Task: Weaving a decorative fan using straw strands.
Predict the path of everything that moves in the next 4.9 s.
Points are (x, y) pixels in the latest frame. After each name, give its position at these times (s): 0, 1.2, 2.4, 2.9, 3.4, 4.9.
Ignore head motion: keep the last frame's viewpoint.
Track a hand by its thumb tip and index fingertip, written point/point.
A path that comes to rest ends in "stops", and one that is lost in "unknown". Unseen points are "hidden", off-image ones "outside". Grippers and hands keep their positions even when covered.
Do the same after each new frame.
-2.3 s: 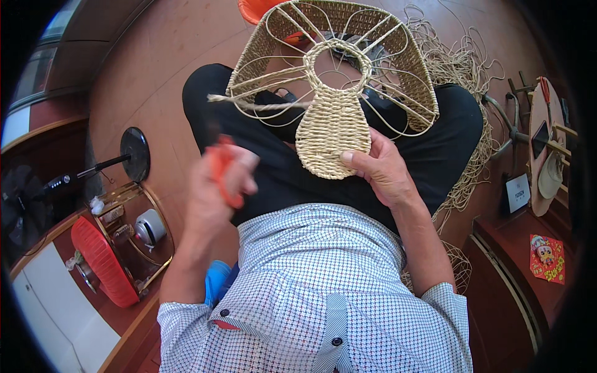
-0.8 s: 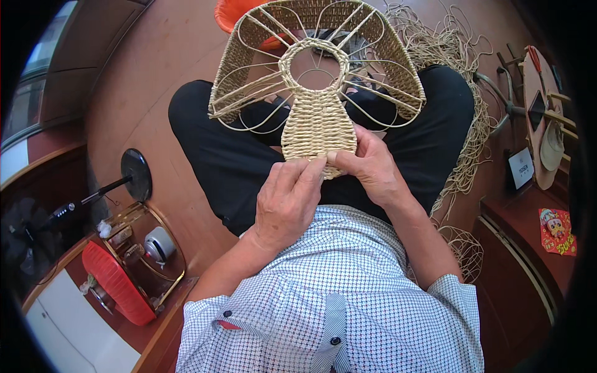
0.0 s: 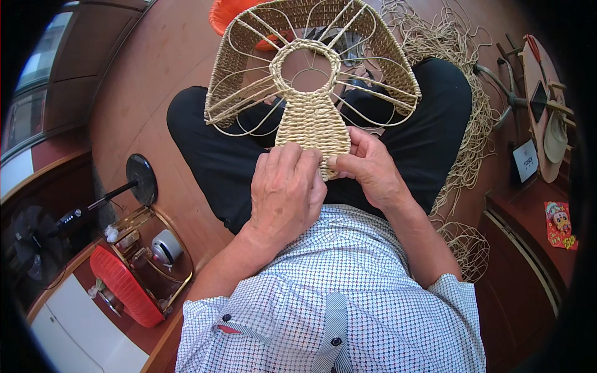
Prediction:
woven straw fan on a wire frame: (309, 90) (317, 87) stops
short straw offcut: (241, 105) (241, 105) (241, 105) (262, 88) hidden hidden
left hand: (312, 172)/(317, 156) (304, 157)/(304, 152) (266, 131)/(258, 133) (265, 109)/(261, 103) (201, 97)/(199, 98) (308, 160)/(318, 181)
right hand: (331, 158)/(325, 136) (328, 156)/(327, 132) (323, 138)/(325, 121) (322, 138)/(324, 121) (324, 136)/(324, 121) (331, 162)/(329, 165)

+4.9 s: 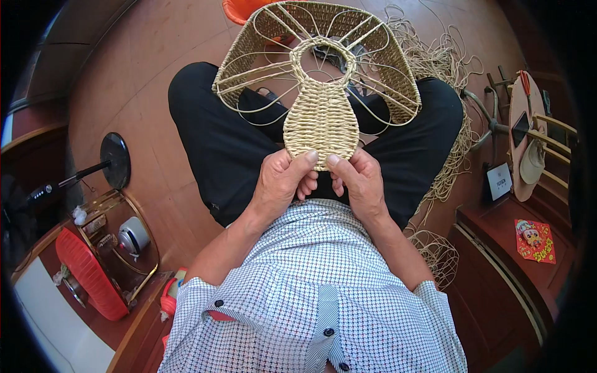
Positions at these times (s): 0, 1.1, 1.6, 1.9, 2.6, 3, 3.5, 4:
woven straw fan on a wire frame: (321, 82) (320, 80) (320, 82) (322, 81) (321, 79) (317, 61) (311, 79) (322, 68)
left hand: (311, 150)/(315, 173) (318, 137)/(324, 145) (313, 137)/(322, 152) (289, 133)/(311, 151) (282, 130)/(282, 121) (272, 95)/(272, 90) (254, 30)/(255, 31) (180, 58)/(183, 53)
right hand: (331, 156)/(327, 159) (331, 145)/(323, 146) (331, 139)/(323, 147) (339, 139)/(327, 151) (362, 139)/(351, 121) (358, 104)/(359, 95) (366, 46)/(364, 41) (462, 114)/(458, 115)

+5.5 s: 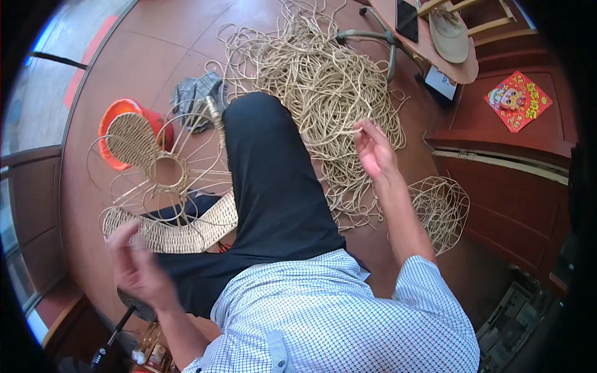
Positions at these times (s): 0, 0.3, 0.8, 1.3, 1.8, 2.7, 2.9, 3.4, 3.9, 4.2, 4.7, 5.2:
long straw strand: (349, 132) (335, 193) (235, 209) (305, 234) (195, 223) (230, 250) (205, 239) (192, 261) (195, 217) (175, 176) stops
left hand: (139, 239)/(132, 222) (318, 235)/(316, 216) (110, 291)/(116, 292) (103, 297)/(100, 287) (132, 279)/(143, 280) (215, 266)/(223, 258) (152, 279)/(165, 283) (139, 299)/(135, 295) (189, 228)/(195, 220) (172, 191)/(176, 190) (169, 181)/(169, 180) (171, 179)/(164, 169)
right hand: (363, 122)/(363, 119) (358, 146)/(337, 133) (390, 99)/(383, 102) (378, 90)/(363, 96) (297, 118)/(284, 130) (249, 188)/(234, 204) (281, 153)/(265, 168) (230, 193)/(220, 206) (202, 181)/(200, 180) (184, 161)/(183, 144) (176, 172)/(174, 163) (185, 170)/(181, 163)

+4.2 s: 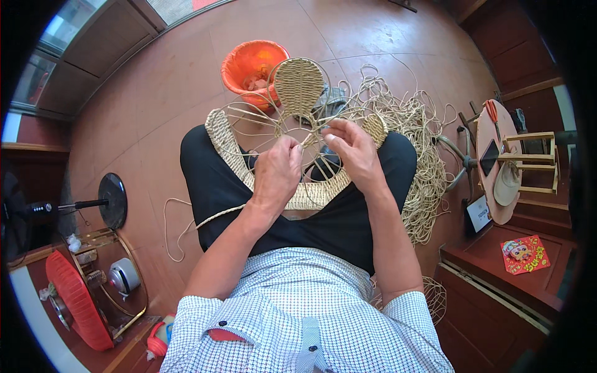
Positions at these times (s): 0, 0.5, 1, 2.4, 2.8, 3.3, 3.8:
long straw strand: (308, 137) (310, 134) (311, 135) (310, 127) (309, 124) (290, 117) (292, 124)
left hand: (297, 145)/(295, 147) (304, 136)/(301, 135) (312, 136)/(317, 126) (309, 138)/(304, 134) (309, 116)/(305, 112) (300, 158)/(300, 143) (304, 154)/(295, 144)
right hand: (330, 135)/(331, 123) (317, 136)/(313, 128) (313, 140)/(311, 133) (311, 129)/(310, 130) (310, 125)/(313, 123) (311, 127)/(310, 125) (309, 137)/(309, 135)

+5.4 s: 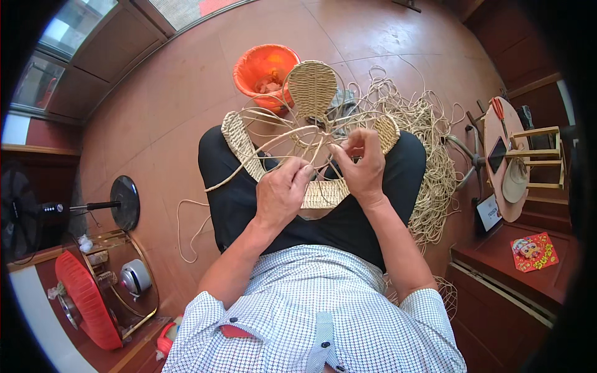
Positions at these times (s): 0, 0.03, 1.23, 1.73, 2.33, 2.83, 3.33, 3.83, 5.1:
long straw strand: (315, 152) (315, 153) (256, 168) (280, 151) (266, 117) (278, 107) (284, 66) (275, 73) (281, 169)
left hand: (308, 168)/(305, 168) (307, 169)/(306, 170) (137, 290)/(135, 289) (281, 199)/(278, 191) (117, 273)/(115, 276) (245, 118)/(257, 107) (312, 116)/(310, 103) (326, 148)/(322, 118) (251, 211)/(240, 216)
right hand: (332, 146)/(346, 128) (330, 147)/(343, 128) (322, 126)/(325, 122) (319, 124)/(326, 119) (320, 126)/(320, 122) (321, 133)/(323, 123) (327, 135)/(323, 124) (329, 137)/(324, 125) (322, 136)/(325, 126)

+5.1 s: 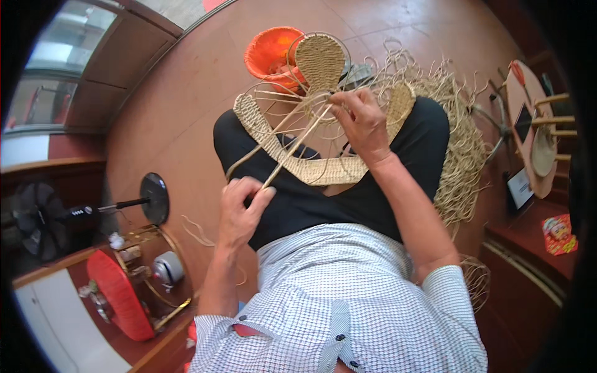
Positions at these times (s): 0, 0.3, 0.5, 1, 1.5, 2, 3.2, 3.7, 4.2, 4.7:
long straw strand: (297, 145) (263, 168) (255, 173) (279, 160) (278, 145) (252, 141) (322, 63) (321, 58) (323, 55) (333, 75)
left hand: (270, 191)/(260, 197) (204, 246)/(198, 253) (188, 265)/(182, 272) (168, 232)/(161, 229) (236, 186)/(238, 184) (125, 287)/(123, 289) (321, 33)/(316, 30) (319, 29)/(312, 28) (319, 30)/(312, 31) (320, 76)/(319, 80)
right hand: (335, 108)/(337, 98) (328, 105)/(333, 100) (325, 103)/(328, 97) (330, 100)/(335, 96) (332, 98)/(336, 96) (325, 102)/(331, 99) (330, 105)/(334, 101) (352, 74)/(357, 70) (329, 40)/(334, 39) (334, 41)/(333, 40)

